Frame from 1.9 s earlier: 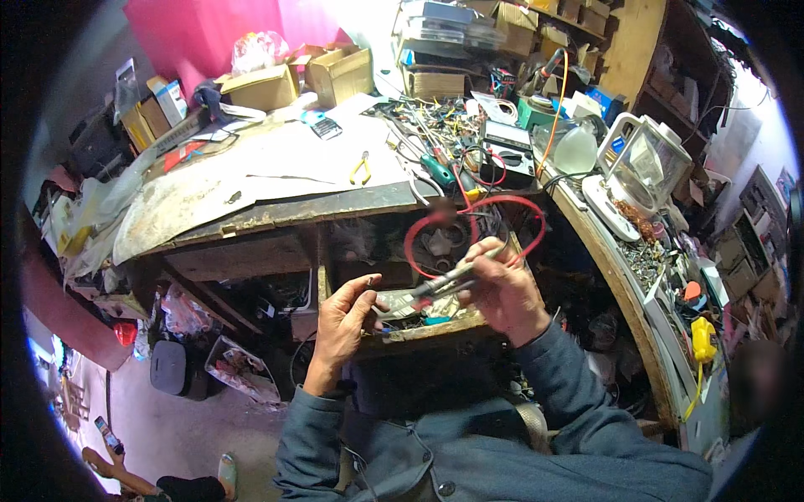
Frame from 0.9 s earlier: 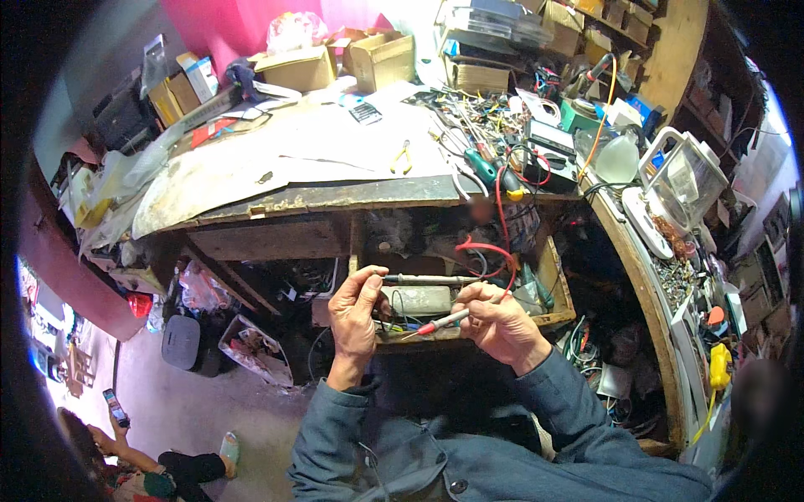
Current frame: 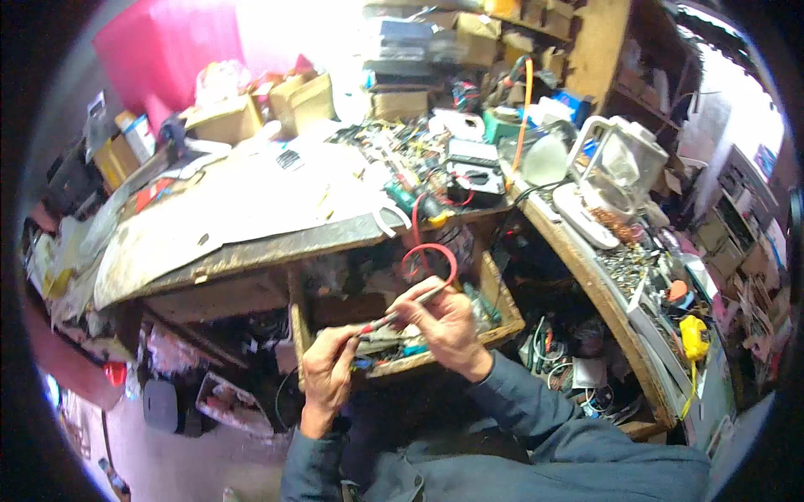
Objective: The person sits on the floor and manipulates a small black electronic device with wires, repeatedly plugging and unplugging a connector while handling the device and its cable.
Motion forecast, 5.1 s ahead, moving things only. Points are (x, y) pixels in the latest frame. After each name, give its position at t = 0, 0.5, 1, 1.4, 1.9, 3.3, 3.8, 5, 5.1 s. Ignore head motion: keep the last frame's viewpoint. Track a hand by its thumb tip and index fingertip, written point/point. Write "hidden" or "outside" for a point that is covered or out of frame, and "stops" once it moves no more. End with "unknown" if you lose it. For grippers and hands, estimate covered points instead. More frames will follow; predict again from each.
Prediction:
red-tipped multimeter probe with red lead: (400, 312) (388, 312) (377, 277) (372, 265) hidden hidden hidden hidden hidden
black power adapter with cable: hidden hidden hidden hidden (527, 243) (363, 279) (315, 306) (325, 315) (326, 314)
left hand: (355, 340)/(360, 331) (348, 342)/(351, 335) (351, 327)/(356, 321) (338, 318)/(345, 317) (348, 317)/(351, 310) (310, 301)/(302, 279) (300, 317)/(307, 305) (300, 318)/(315, 324) (305, 318)/(315, 324)
right hand: (400, 305)/(402, 305) (386, 304)/(389, 301) (362, 296)/(368, 294) (383, 287)/(395, 280) (517, 241)/(526, 235) (386, 274)/(362, 256) (328, 309)/(311, 288) (335, 298)/(325, 306) (335, 296)/(325, 310)

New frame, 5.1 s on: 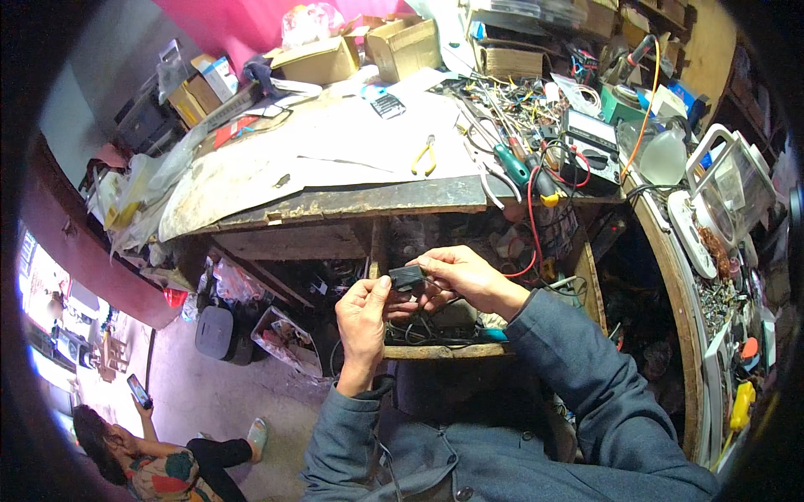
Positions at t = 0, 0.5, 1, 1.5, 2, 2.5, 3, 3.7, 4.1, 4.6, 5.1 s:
left hand: (382, 279)/(392, 285) (386, 281)/(393, 284) (386, 284)/(386, 276) (394, 290)/(391, 280) (403, 293)/(401, 281) (409, 293)/(399, 269) (407, 293)/(403, 273) (403, 299)/(406, 276) (407, 304)/(407, 276) stops
right hand: (420, 260)/(406, 272) (423, 260)/(418, 283) (421, 282)/(405, 254) (418, 280)/(406, 255) (422, 281)/(405, 257) (423, 289)/(405, 260) (417, 296)/(401, 260) (416, 292)/(405, 263) (416, 291)/(406, 264) stops

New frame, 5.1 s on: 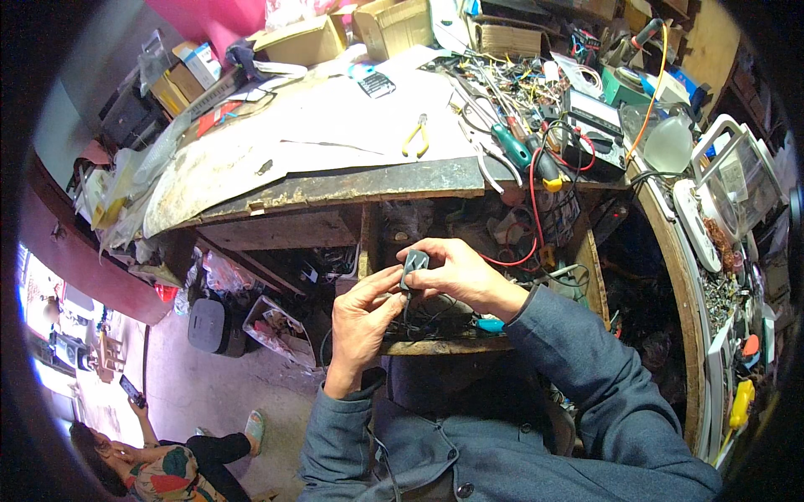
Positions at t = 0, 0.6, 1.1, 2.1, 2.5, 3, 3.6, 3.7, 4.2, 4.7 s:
black power adapter with cable: (413, 269) (411, 268) (408, 269) (395, 289) (391, 288) (399, 281) (398, 282) (401, 279) (388, 273) (391, 275)
left hand: (403, 298)/(403, 270) (401, 296)/(400, 269) (401, 299)/(392, 266) (402, 290)/(387, 271) (398, 289)/(386, 274) (396, 289)/(395, 267) (404, 293)/(398, 266) (418, 306)/(401, 261) (406, 297)/(381, 253) (401, 305)/(381, 255)
right hand: (404, 278)/(399, 258) (406, 284)/(397, 260) (411, 282)/(392, 256) (414, 274)/(388, 262) (408, 271)/(401, 271) (412, 272)/(407, 270) (411, 274)/(407, 266) (409, 275)/(403, 256) (413, 272)/(410, 259) (406, 289)/(397, 277)

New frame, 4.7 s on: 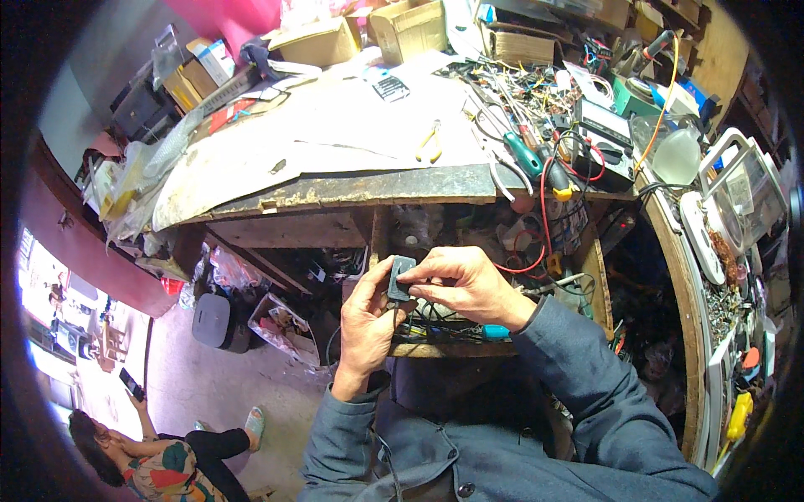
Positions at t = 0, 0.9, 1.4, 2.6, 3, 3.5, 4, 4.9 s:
left hand: (410, 307)/(392, 258) (384, 274)/(385, 260) (386, 273)/(388, 260) (385, 275)/(389, 261) (384, 276)/(387, 261) (386, 276)/(387, 263) (386, 277)/(386, 262) (411, 291)/(402, 263)
right hand: (416, 292)/(407, 280) (412, 291)/(411, 264) (412, 289)/(413, 264) (413, 292)/(410, 259) (414, 294)/(405, 258) (414, 294)/(405, 262) (414, 296)/(405, 272) (420, 282)/(415, 263)

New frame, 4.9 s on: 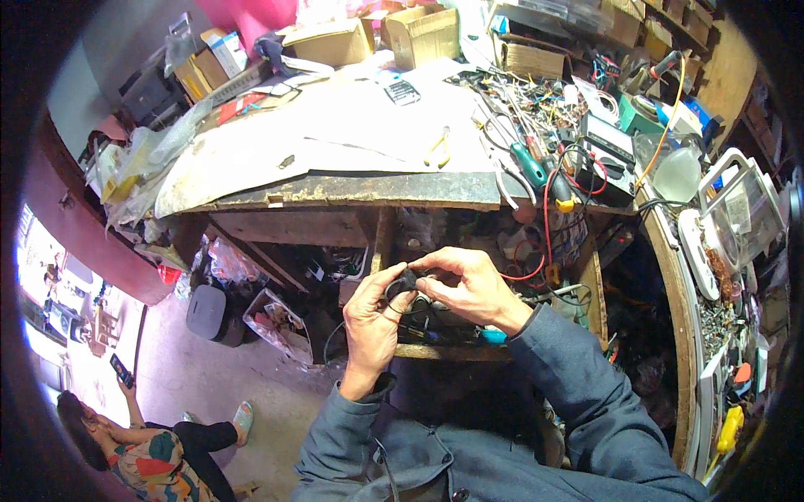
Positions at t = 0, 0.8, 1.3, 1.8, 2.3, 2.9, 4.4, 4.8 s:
black power adapter with cable: (408, 280) (420, 291) (423, 291) (395, 280) (389, 275) (384, 281) (356, 294) (359, 298)
crumpled cream rag: hidden hidden hidden (509, 317) (509, 317) (497, 263) (488, 268) (488, 268)
left hand: (412, 293)/(405, 265) (425, 302)/(422, 275) (425, 300)/(418, 276) (395, 280)/(378, 272) (415, 291)/(371, 250) (411, 294)/(379, 263) (376, 299)/(337, 273) (383, 301)/(335, 276)
right hand: (422, 284)/(417, 265) (428, 288)/(428, 281) (431, 285)/(428, 278) (493, 245)/(484, 242) (537, 311)/(537, 301) (539, 263)/(540, 257) (509, 333)/(509, 329) (522, 347)/(530, 343)

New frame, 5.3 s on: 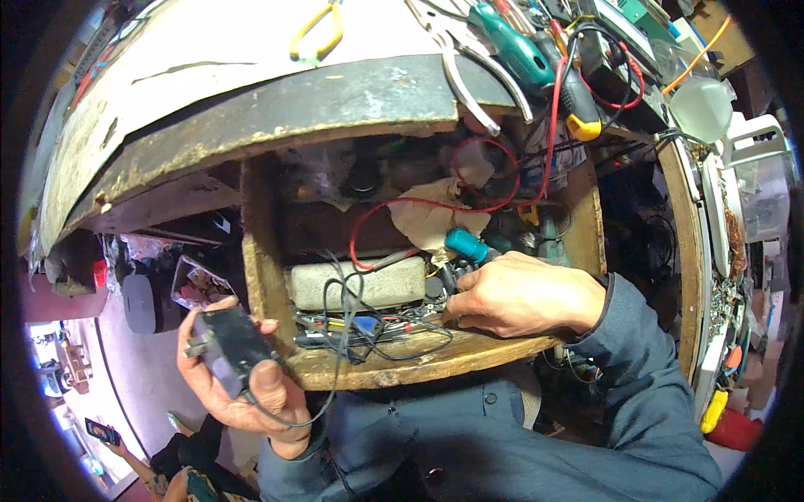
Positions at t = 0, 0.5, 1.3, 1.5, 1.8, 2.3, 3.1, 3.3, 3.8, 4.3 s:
black power adapter with cable: (232, 348) (268, 304) (295, 263) (296, 260) (291, 253) (252, 292) (242, 333) (249, 338) (248, 322) (280, 272)
left hand: (263, 359)/(191, 310) (319, 314)/(236, 269) (340, 271)/(251, 234) (338, 267)/(251, 232) (332, 263)/(251, 229) (298, 298)/(243, 259) (278, 342)/(207, 294) (293, 348)/(207, 294) (295, 326)/(220, 281) (328, 290)/(266, 248)
right hand: (468, 323)/(467, 313) (433, 306)/(424, 295) (436, 270)/(424, 264) (440, 261)/(423, 253) (439, 268)/(423, 258) (438, 277)/(424, 263) (417, 340)/(419, 326) (413, 327)/(416, 320) (411, 336)/(409, 326) (469, 342)/(471, 321)

